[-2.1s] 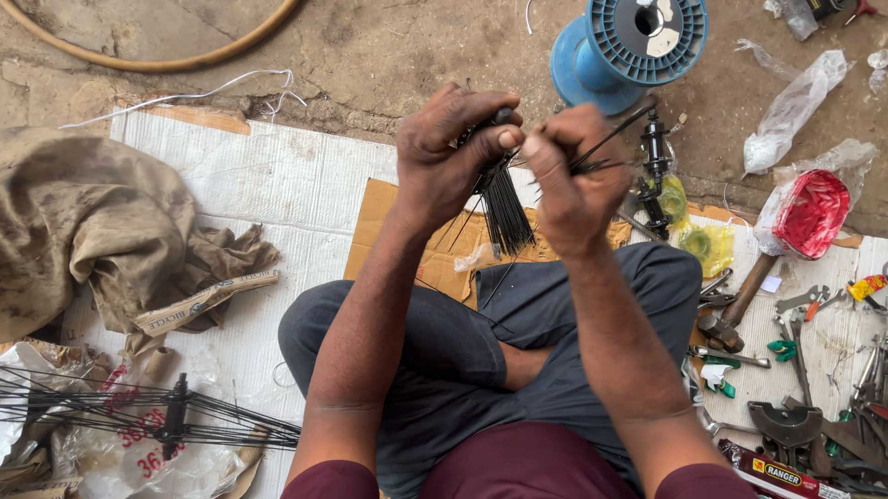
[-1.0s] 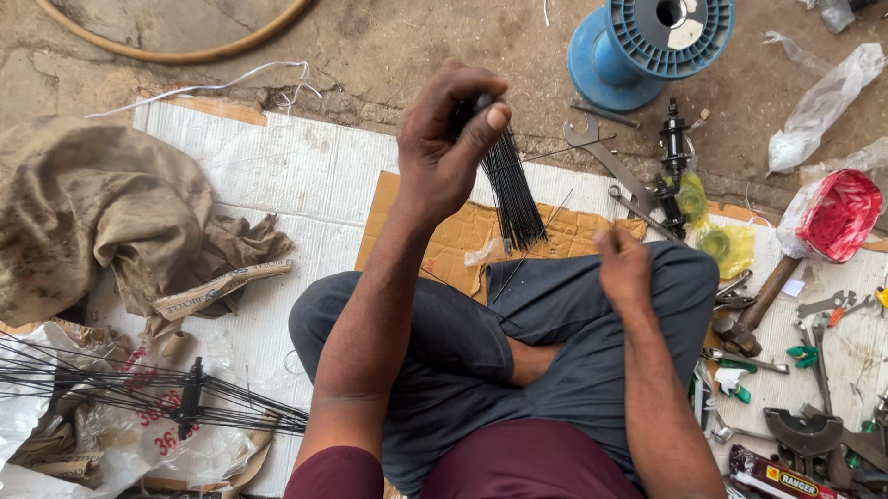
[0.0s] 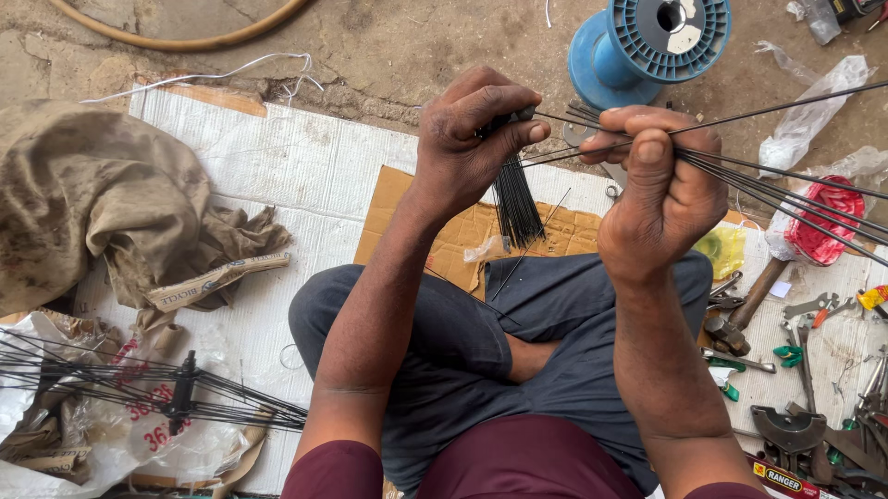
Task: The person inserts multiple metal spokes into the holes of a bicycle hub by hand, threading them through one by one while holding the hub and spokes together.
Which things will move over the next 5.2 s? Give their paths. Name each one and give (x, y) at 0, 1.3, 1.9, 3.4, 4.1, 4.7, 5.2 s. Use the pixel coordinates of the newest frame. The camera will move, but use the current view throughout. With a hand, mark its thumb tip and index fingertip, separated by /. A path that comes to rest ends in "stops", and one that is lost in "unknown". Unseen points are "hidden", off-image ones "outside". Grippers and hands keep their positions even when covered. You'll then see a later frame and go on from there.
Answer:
black bicycle hub: (513, 118) hidden (458, 98) (542, 112) (537, 110) (539, 104) (528, 101)
small bunch of black spokes: (701, 155) (558, 114) (676, 188) (751, 142) (576, 136) (729, 85) (702, 73)
left hand: (548, 133)/(540, 105) (543, 135)/(541, 111) (431, 75)/(454, 72) (558, 122)/(562, 98) (552, 110)/(563, 89) (555, 105)/(560, 83) (544, 97)/(550, 73)
right hand: (656, 136)/(631, 128) (565, 152)/(579, 146) (686, 220)/(692, 203) (711, 137)/(682, 118) (580, 106)/(586, 125) (643, 82)/(623, 98) (605, 76)/(593, 97)

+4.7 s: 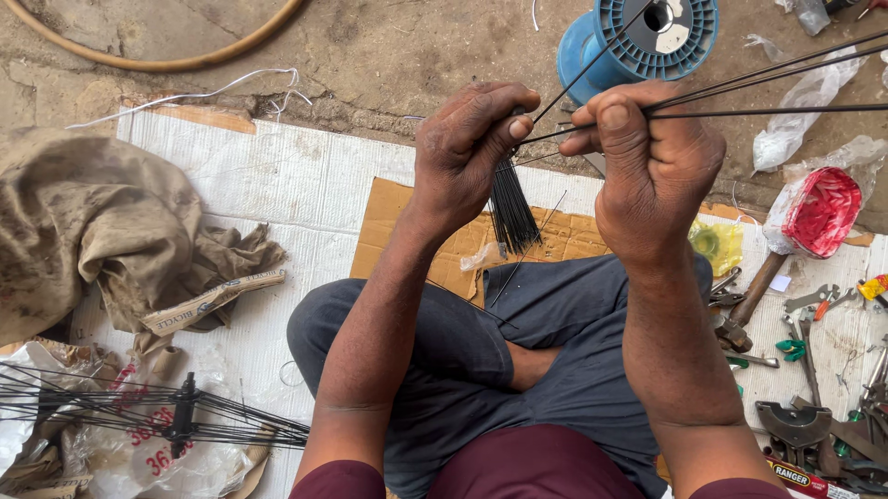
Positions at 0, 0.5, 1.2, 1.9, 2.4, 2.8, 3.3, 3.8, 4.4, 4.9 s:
black bicycle hub: (513, 122) (502, 120) (496, 113) (502, 114) (503, 134) (500, 138) (496, 131) (496, 134) (484, 128) (448, 111)
small bunch of black spokes: (701, 103) (673, 91) (692, 99) (682, 97) (663, 55) (638, 49) (670, 44) (611, 40) hidden hidden
left hand: (530, 123)/(534, 100) (518, 116)/(523, 91) (511, 117)/(513, 88) (522, 118)/(522, 91) (517, 118)/(527, 91) (517, 119)/(528, 94) (508, 102)/(520, 81) (506, 105)/(520, 83) (489, 102)/(504, 88) (485, 106)/(462, 79)
right hand: (614, 102)/(596, 115) (576, 97)/(566, 115) (636, 102)/(604, 107) (625, 95)/(606, 102) (576, 77)/(576, 95) (573, 66)/(575, 87) (607, 60)/(583, 68) (556, 54)/(536, 64) (555, 171)/(559, 162) (528, 232)/(537, 242)

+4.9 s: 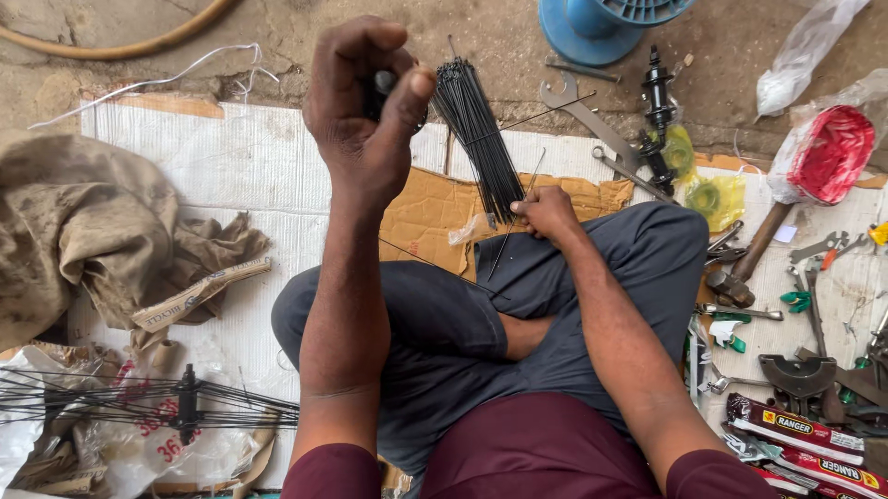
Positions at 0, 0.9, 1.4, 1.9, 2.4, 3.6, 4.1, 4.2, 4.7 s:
black bicycle hub: (384, 91) (419, 116) (425, 120) (421, 121) (420, 106) (500, 131) (687, 136) (708, 169) (732, 410)
single black spoke: (516, 215) (540, 215) hidden (287, 209) hidden hidden hidden hidden hidden
left hand: (424, 82)/(397, 53) (479, 119)/(466, 97) (481, 126)/(470, 108) (472, 125)/(464, 103) (470, 110)/(453, 83) (467, 170)/(477, 65) (538, 183)/(536, 160) (503, 156)/(512, 134) (835, 174)/(765, 243)
right hand: (513, 206)/(522, 216) (563, 167)/(564, 167) (590, 67)/(603, 42) (492, 102)/(498, 72) (403, 181)/(419, 99) (516, 205)/(520, 172) (749, 242)/(762, 160) (744, 283)/(744, 200) (716, 279)/(702, 210)

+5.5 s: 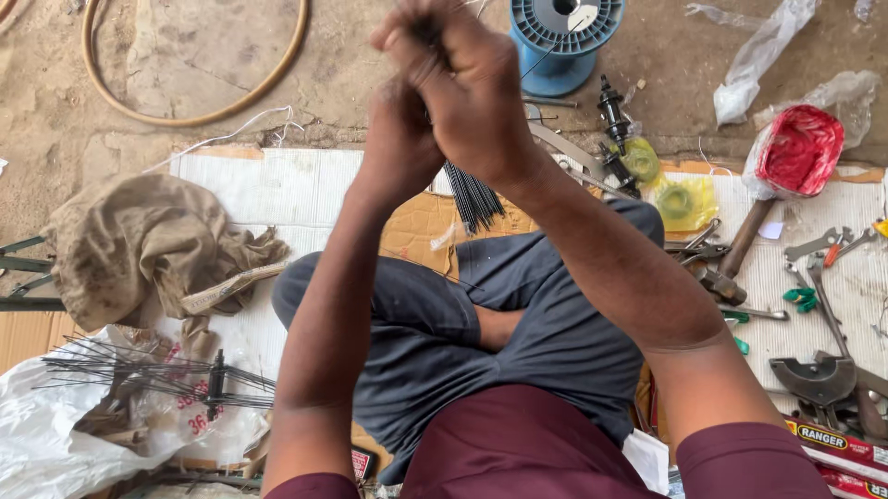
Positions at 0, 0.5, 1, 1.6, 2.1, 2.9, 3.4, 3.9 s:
black bicycle hub: (437, 138) (405, 111) (403, 91) (408, 83) (406, 81) (383, 65) stops
left hand: (463, 107)/(455, 78) (372, 37)/(389, 58) (351, 38)/(375, 52) (379, 59)/(393, 67) (350, 70)/(370, 72) (317, 83)/(328, 81) (319, 85)/(333, 80) (322, 81)/(338, 77)
right hand: (393, 41)/(391, 36) (484, 107)/(465, 106) (501, 68)/(497, 49) (513, 41)/(520, 19) (469, 134)/(464, 130) (410, 241)/(407, 254) (416, 216)/(410, 225) (416, 175)/(408, 182)

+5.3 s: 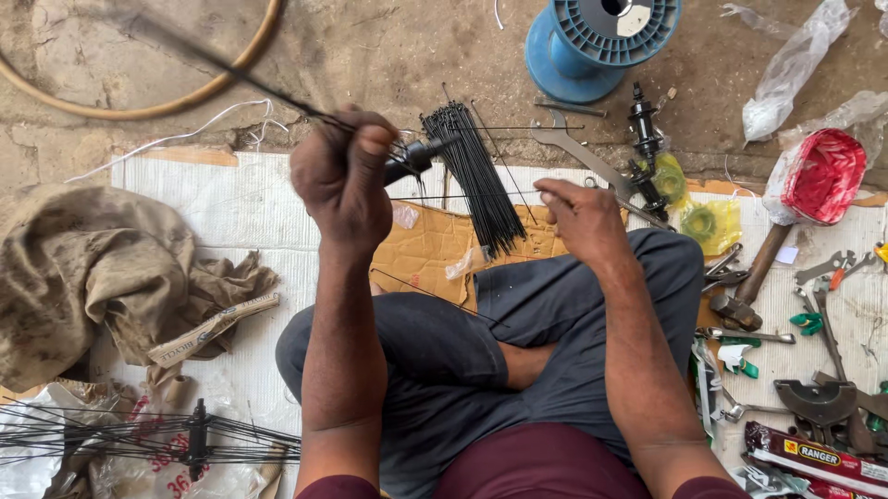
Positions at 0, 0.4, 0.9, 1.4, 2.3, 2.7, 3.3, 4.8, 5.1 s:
black bicycle hub: (407, 161) (383, 137) (324, 134) (324, 146) (403, 192) (426, 223) (437, 260) (430, 269) (450, 235)
large bunch of black spokes: hidden hidden hidden hidden (509, 112) (566, 175) (648, 242) (581, 243) (685, 204)
left hand: (370, 124)/(383, 130) (258, 145)/(315, 134) (150, 203)/(237, 172) (168, 208)/(254, 171) (227, 190)/(321, 184) (217, 179)/(322, 192) (282, 221)/(371, 224) (291, 208)/(354, 223) (415, 176)/(421, 181)
right hand: (546, 202)/(540, 188) (539, 197)/(543, 182) (513, 118)/(502, 115) (496, 157)/(493, 146) (509, 134)/(507, 141) (561, 167)/(553, 166) (710, 258)/(707, 241) (551, 229)/(545, 215) (801, 258)/(744, 224)

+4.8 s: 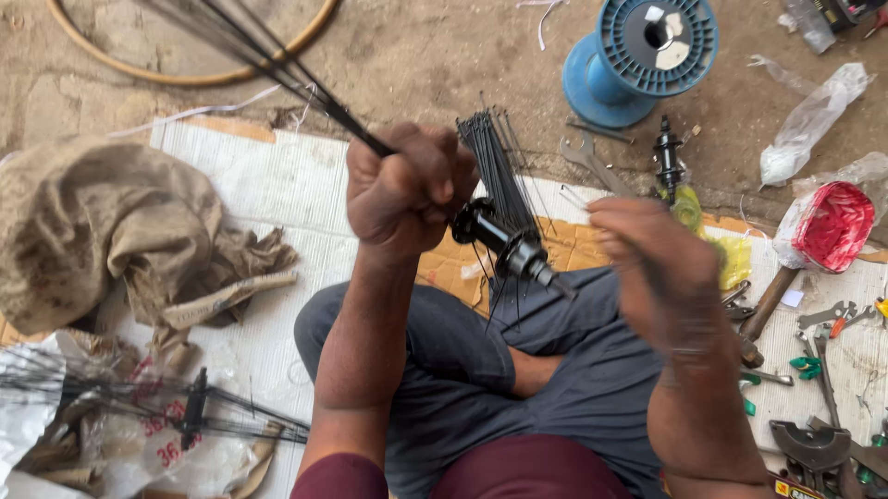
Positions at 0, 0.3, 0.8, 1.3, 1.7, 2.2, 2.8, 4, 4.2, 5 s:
black bicycle hub: (502, 243) (512, 221) (526, 238) (519, 210) (543, 221) (498, 195) (471, 236) (453, 185) (452, 187) (451, 193)
large bunch of black spokes: (631, 243) (735, 215) (791, 241) outside (604, 221) (748, 251) (656, 264) (678, 259) (681, 238) (646, 224)
left hand: (391, 170)/(434, 195) (492, 162)/(490, 170) (538, 176)/(538, 170) (526, 155)/(522, 156) (558, 166)/(549, 169) (351, 107)/(417, 147) (290, 118)/(375, 172) (312, 64)/(354, 84) stops
right hand: (604, 227)/(599, 214) (844, 270)/(790, 237) (874, 272)/(817, 242) outside (591, 209)/(588, 193) (739, 244)/(734, 223) (664, 292)/(643, 253) (717, 303)/(675, 265) (672, 254)/(631, 226) (612, 236)/(586, 215)

